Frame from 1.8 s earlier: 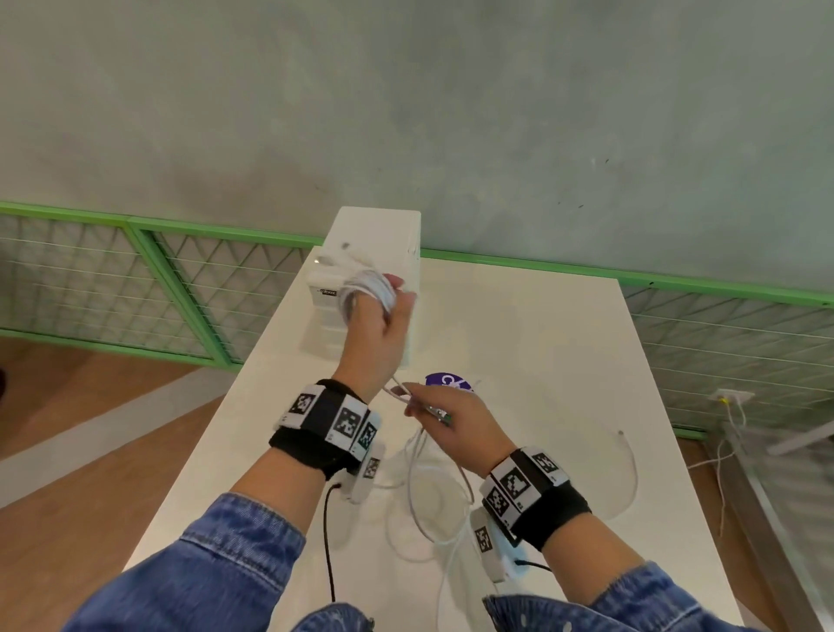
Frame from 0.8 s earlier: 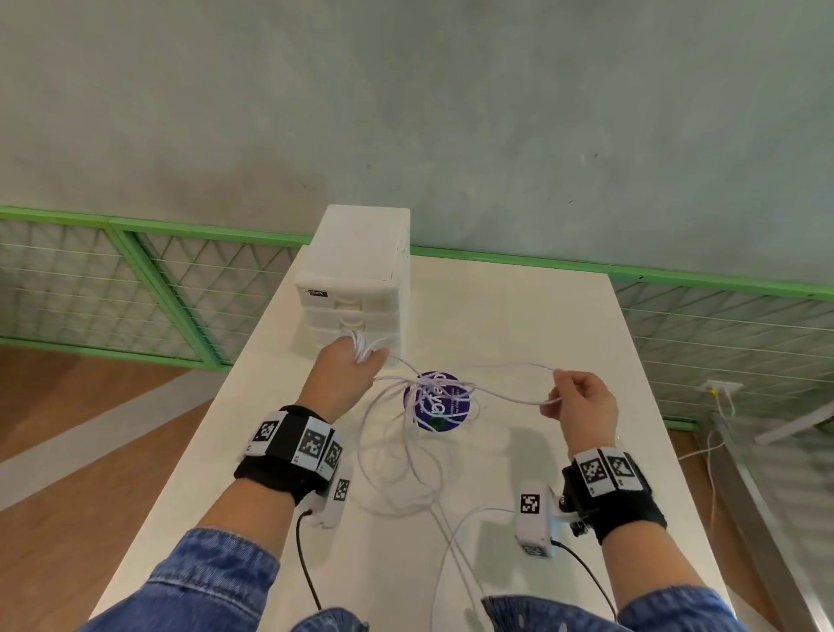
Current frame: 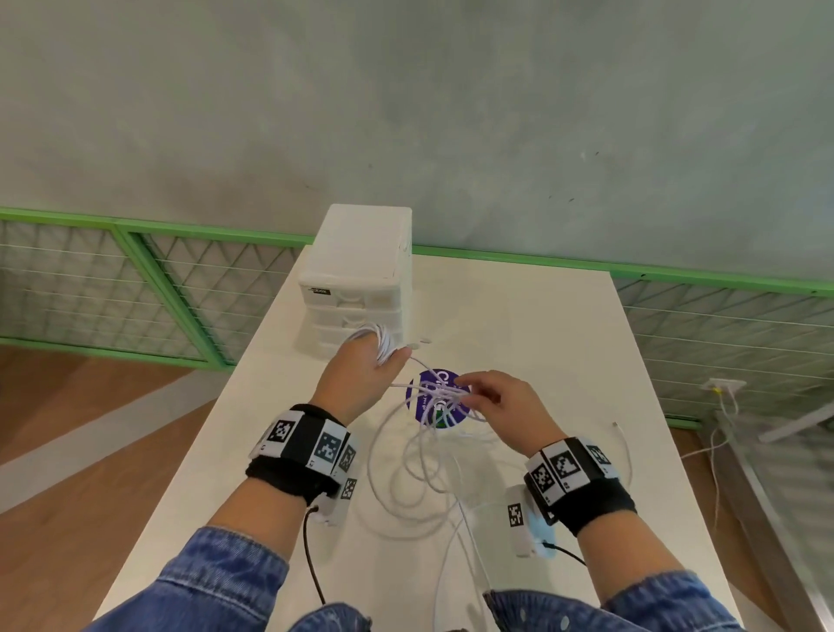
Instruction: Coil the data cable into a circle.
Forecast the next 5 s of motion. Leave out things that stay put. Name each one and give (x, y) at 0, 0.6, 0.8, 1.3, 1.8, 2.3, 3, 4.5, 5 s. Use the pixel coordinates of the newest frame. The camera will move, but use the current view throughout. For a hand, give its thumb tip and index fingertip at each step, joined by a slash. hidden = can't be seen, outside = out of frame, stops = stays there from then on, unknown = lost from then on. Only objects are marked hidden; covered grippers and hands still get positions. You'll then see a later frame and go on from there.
white data cable: (410, 381) (435, 378) (434, 380) (393, 361) (408, 323) (430, 358) (437, 353) (414, 323) (372, 318)
left hand: (409, 344)/(377, 365) (394, 352)/(362, 367) (395, 344)/(363, 362) (333, 319)/(311, 341) (433, 318)/(401, 338) (448, 359)/(435, 388) (458, 352)/(428, 384) (394, 278)/(415, 315) (355, 279)/(376, 303)
right hand: (464, 395)/(455, 386) (567, 384)/(557, 386) (561, 395)/(552, 407) (581, 432)/(572, 440) (425, 390)/(448, 335) (474, 349)/(464, 332) (468, 335)/(464, 368) (448, 360)/(442, 408) (405, 420)/(393, 410)

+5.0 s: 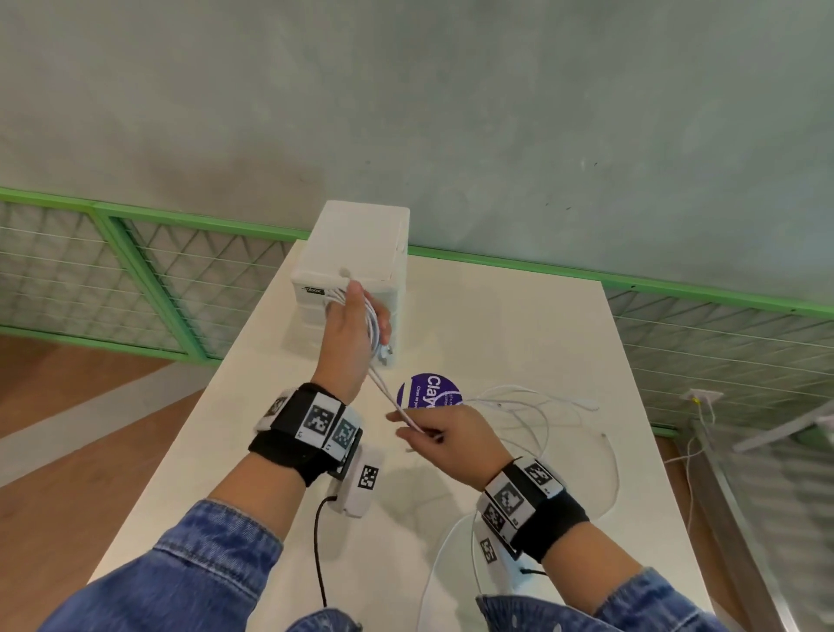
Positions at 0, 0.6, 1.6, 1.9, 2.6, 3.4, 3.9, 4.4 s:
white data cable: (370, 323) (414, 353) (402, 332) (424, 359) (434, 348) (446, 352) (453, 364) (449, 369)
left hand: (354, 281)/(375, 308) (450, 363)/(417, 373) (446, 347)/(408, 355) (463, 380)/(435, 382) (453, 356)/(449, 377) (470, 364)/(458, 389) (476, 375)/(462, 402) (448, 329)/(444, 363)
right hand: (400, 429)/(387, 418) (459, 406)/(451, 394) (450, 386)/(453, 393) (466, 355)/(458, 355) (472, 358)/(451, 350) (479, 345)/(455, 325) (456, 350)/(435, 339) (434, 389)/(426, 392)

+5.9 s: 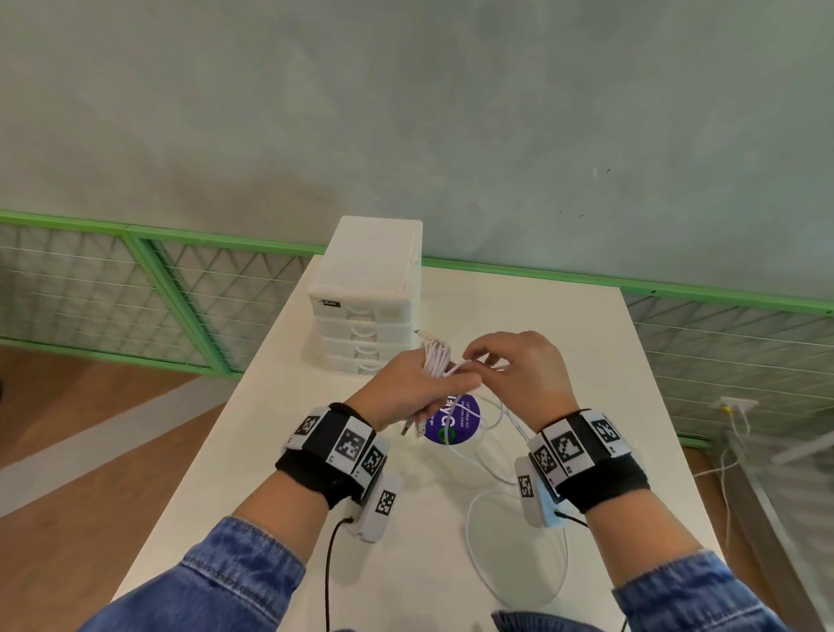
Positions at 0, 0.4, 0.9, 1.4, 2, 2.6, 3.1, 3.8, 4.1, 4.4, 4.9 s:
white data cable: (438, 358) (406, 345) (382, 336) (409, 332) (470, 393) (439, 357) (343, 293) (440, 381) (455, 385) (432, 326) (396, 340)
left hand: (479, 373)/(451, 388) (435, 347)/(412, 365) (420, 332)/(395, 356) (446, 332)/(422, 357) (494, 390)/(476, 418) (404, 297)/(434, 327) (386, 285)/(375, 291) (467, 386)/(437, 423) (478, 411)/(451, 410) (448, 316)/(435, 347) (423, 329)/(409, 355)
right hand: (461, 361)/(466, 359) (491, 373)/(485, 366) (494, 355)/(483, 343) (478, 362)/(471, 365) (469, 384)/(461, 360) (445, 431)/(437, 437) (458, 433)/(453, 450) (495, 382)/(478, 381) (503, 380)/(492, 380) (478, 407)/(471, 411) (470, 378)/(475, 334)

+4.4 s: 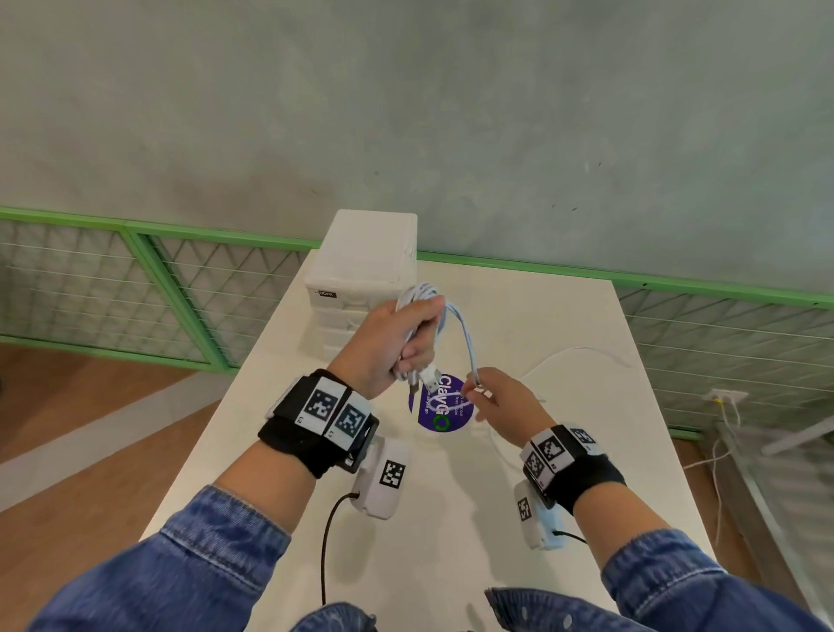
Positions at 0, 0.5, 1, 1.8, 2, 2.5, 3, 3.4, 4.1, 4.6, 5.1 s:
white data cable: (425, 313) (389, 325) (415, 351) (360, 275) (329, 276) (429, 354) (438, 366) (407, 351) (423, 362) (446, 328) (376, 274)
left hand: (439, 301)/(426, 330) (415, 315)/(401, 339) (443, 355)/(421, 380) (338, 224)/(353, 254) (365, 268)/(363, 304) (452, 340)/(443, 384) (459, 349)/(446, 385) (411, 317)/(412, 360) (435, 328)/(429, 374) (414, 272)/(451, 323) (428, 277)/(415, 295)
right hand: (470, 393)/(464, 397) (461, 364)/(467, 322) (483, 318)/(464, 316) (441, 415)/(428, 421) (432, 392)/(414, 399) (455, 348)/(448, 346) (477, 343)/(465, 330) (504, 394)/(510, 359) (453, 367)/(440, 354) (442, 386)/(432, 388) (426, 416)/(399, 404)

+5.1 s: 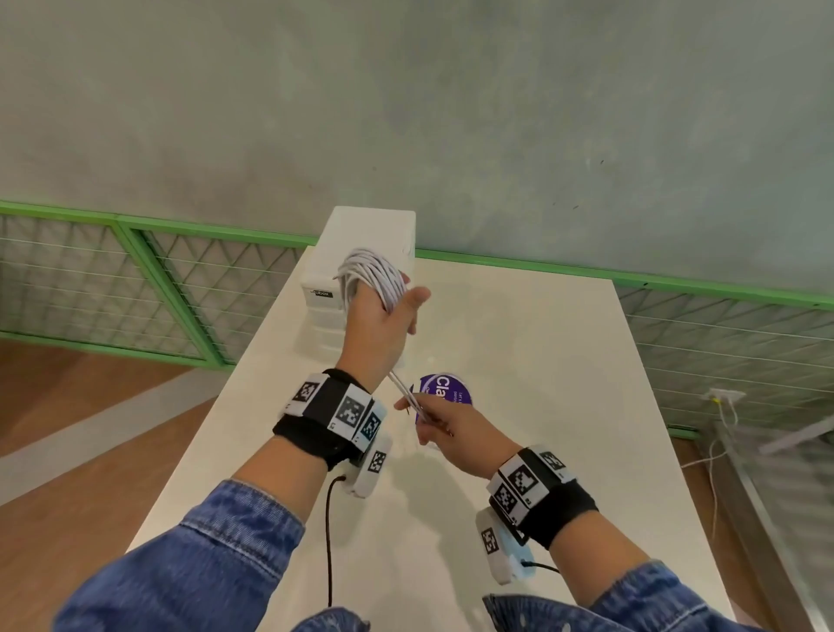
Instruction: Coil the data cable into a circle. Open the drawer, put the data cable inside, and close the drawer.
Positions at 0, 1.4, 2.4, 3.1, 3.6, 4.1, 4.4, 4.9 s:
white data cable: (373, 275) (433, 319) (424, 405) (456, 400) (478, 378) (427, 365) (385, 355) (366, 351)
left hand: (427, 279)/(413, 298) (413, 270)/(426, 313) (468, 346)/(456, 400) (492, 406)/(473, 422) (478, 319)/(478, 364) (421, 310)/(429, 351) (383, 306)/(389, 338) (366, 303)/(374, 336)
right hand: (424, 421)/(396, 409) (473, 373)/(454, 371) (459, 368)/(439, 344) (474, 353)/(463, 360) (501, 329)/(472, 340) (442, 305)/(427, 330) (404, 301)/(388, 324) (389, 298)/(379, 319)

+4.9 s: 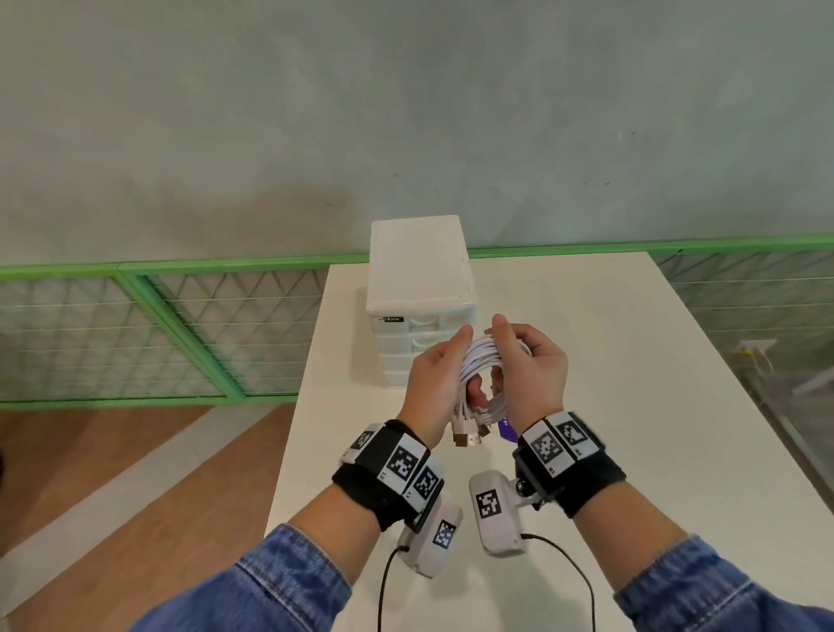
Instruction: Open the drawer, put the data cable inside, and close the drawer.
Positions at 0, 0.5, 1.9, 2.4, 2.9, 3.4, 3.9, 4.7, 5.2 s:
white data cable: (482, 379) (515, 330) (501, 324) (496, 328) (495, 330) (516, 303) (427, 335) (427, 350) (421, 354)
translucent white plastic drawer: (422, 321) (422, 321) (424, 332) (421, 352) (424, 360) stops
left hand: (471, 327)/(487, 361) (412, 346)/(418, 344) (419, 346)/(413, 346) (421, 379)/(413, 382) (423, 402)/(418, 407) (415, 398)/(419, 419) (413, 317)/(409, 303) (404, 331)/(397, 338) (391, 281)/(363, 279)
right hand: (496, 318)/(488, 341) (492, 284)/(488, 275) (458, 299)/(469, 289) (456, 301)/(468, 294) (458, 300)/(467, 293) (493, 252)/(501, 261) (436, 275)/(429, 304) (429, 351)/(441, 322) (432, 391)/(438, 367)

